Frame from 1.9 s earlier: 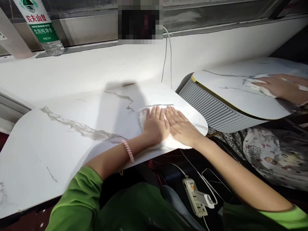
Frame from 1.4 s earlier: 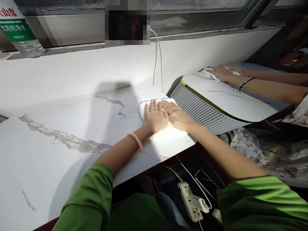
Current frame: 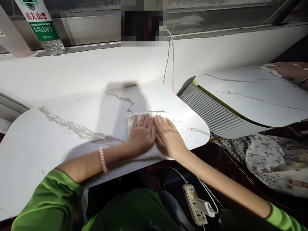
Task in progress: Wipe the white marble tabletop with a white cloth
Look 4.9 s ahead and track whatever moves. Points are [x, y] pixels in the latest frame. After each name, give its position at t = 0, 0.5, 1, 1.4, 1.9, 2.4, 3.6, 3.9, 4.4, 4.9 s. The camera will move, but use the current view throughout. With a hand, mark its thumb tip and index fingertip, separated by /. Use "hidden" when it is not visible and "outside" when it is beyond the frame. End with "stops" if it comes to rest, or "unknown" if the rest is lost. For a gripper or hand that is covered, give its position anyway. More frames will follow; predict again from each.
folded white cloth: [150, 135] [140, 106] [134, 102] [133, 138] [123, 113] [119, 110] [98, 107] [96, 118] [80, 166] [68, 121]
left hand: [154, 128]/[152, 118] [142, 101]/[141, 95] [136, 96]/[136, 91] [135, 131]/[135, 120] [123, 107]/[123, 100] [119, 104]/[119, 98] [93, 103]/[95, 97] [94, 114]/[94, 106] [76, 160]/[79, 144] [63, 118]/[67, 111]
right hand: [155, 131]/[152, 116] [143, 103]/[141, 95] [138, 98]/[136, 91] [137, 133]/[135, 121] [125, 108]/[124, 101] [122, 105]/[120, 98] [97, 104]/[96, 97] [98, 114]/[95, 106] [79, 161]/[75, 146] [67, 119]/[66, 111]

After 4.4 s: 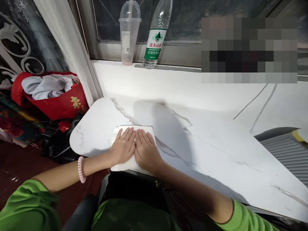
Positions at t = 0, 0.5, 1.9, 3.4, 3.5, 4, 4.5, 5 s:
folded white cloth: [133, 148] [128, 111] [106, 111] [135, 108] [135, 109] [148, 152] [158, 122] [165, 116]
left hand: [133, 142]/[136, 132] [127, 108]/[130, 104] [105, 107]/[108, 103] [135, 103]/[136, 100] [136, 103]/[136, 100] [150, 144]/[154, 132] [160, 118]/[162, 112] [164, 114]/[166, 107]
right hand: [135, 144]/[134, 132] [130, 109]/[129, 103] [106, 109]/[109, 103] [138, 105]/[136, 100] [138, 105]/[137, 100] [150, 148]/[148, 133] [162, 119]/[162, 111] [167, 115]/[166, 108]

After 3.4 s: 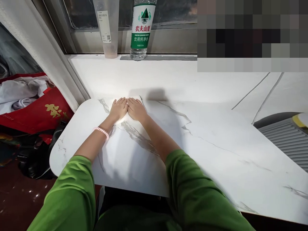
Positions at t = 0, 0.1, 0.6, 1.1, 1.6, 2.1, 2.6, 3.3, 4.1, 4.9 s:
folded white cloth: [127, 110] [127, 111] [144, 165] [153, 124] [160, 117] [193, 165] [184, 115] [233, 170] [225, 120] [220, 155]
left hand: [125, 104]/[126, 100] [126, 105]/[127, 100] [146, 156]/[150, 139] [155, 120]/[156, 112] [159, 114]/[160, 106] [198, 162]/[196, 143] [188, 109]/[186, 102] [249, 167]/[237, 145] [234, 116]/[229, 107] [231, 151]/[225, 135]
right hand: [129, 106]/[127, 100] [129, 107]/[127, 100] [147, 160]/[143, 141] [157, 121]/[156, 111] [162, 116]/[160, 107] [201, 164]/[194, 143] [190, 111]/[185, 102] [248, 169]/[238, 145] [234, 118]/[226, 107] [231, 154]/[225, 134]

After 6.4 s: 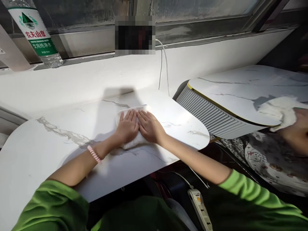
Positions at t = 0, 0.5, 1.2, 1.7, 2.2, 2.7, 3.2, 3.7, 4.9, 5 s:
folded white cloth: [135, 127] [132, 150] [116, 107] [119, 135] [112, 152] [97, 118] [94, 119] [91, 170] [71, 181] [66, 187]
left hand: [136, 122]/[135, 112] [132, 142]/[132, 129] [113, 103]/[115, 97] [116, 130]/[119, 120] [109, 147]/[109, 133] [91, 116]/[91, 109] [90, 117]/[90, 110] [86, 164]/[87, 148] [65, 174]/[68, 155] [61, 182]/[64, 162]
right hand: [139, 123]/[136, 113] [135, 144]/[131, 130] [117, 103]/[115, 98] [120, 133]/[119, 121] [112, 148]/[109, 135] [95, 116]/[92, 109] [94, 116]/[91, 110] [90, 165]/[86, 149] [68, 178]/[66, 158] [64, 187]/[62, 165]

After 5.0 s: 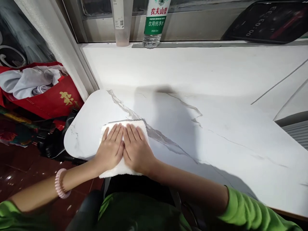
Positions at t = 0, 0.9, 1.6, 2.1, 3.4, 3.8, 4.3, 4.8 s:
folded white cloth: [123, 148] [118, 103] [90, 144] [101, 108] [113, 141] [125, 102] [131, 107] [151, 143]
left hand: [122, 142]/[125, 128] [116, 99]/[119, 93] [86, 140]/[92, 127] [100, 104]/[104, 98] [111, 135]/[115, 122] [123, 98]/[125, 91] [130, 104]/[132, 97] [152, 137]/[155, 124]
right hand: [123, 146]/[124, 129] [119, 100]/[120, 93] [88, 143]/[91, 127] [101, 106]/[103, 98] [113, 139]/[113, 123] [126, 99]/[125, 92] [133, 106]/[132, 97] [153, 141]/[151, 125]

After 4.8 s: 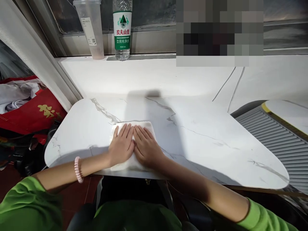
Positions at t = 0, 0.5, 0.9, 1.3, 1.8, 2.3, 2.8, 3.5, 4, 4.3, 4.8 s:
folded white cloth: [132, 146] [135, 107] [136, 116] [156, 158] [159, 109] [162, 114] [193, 153] [180, 109] [213, 148] [229, 149] [204, 110]
left hand: [133, 140]/[135, 128] [134, 105]/[135, 98] [136, 112]/[137, 105] [157, 152]/[159, 137] [160, 104]/[160, 98] [163, 109]/[163, 102] [197, 149]/[194, 134] [183, 103]/[181, 97] [224, 143]/[215, 127] [240, 139]/[230, 125] [209, 105]/[205, 99]
right hand: [134, 144]/[132, 129] [137, 106]/[135, 99] [139, 113]/[137, 105] [158, 157]/[155, 138] [162, 106]/[159, 99] [166, 111]/[162, 104] [199, 151]/[193, 135] [185, 105]/[180, 98] [224, 144]/[213, 129] [243, 142]/[226, 126] [212, 107]/[204, 99]

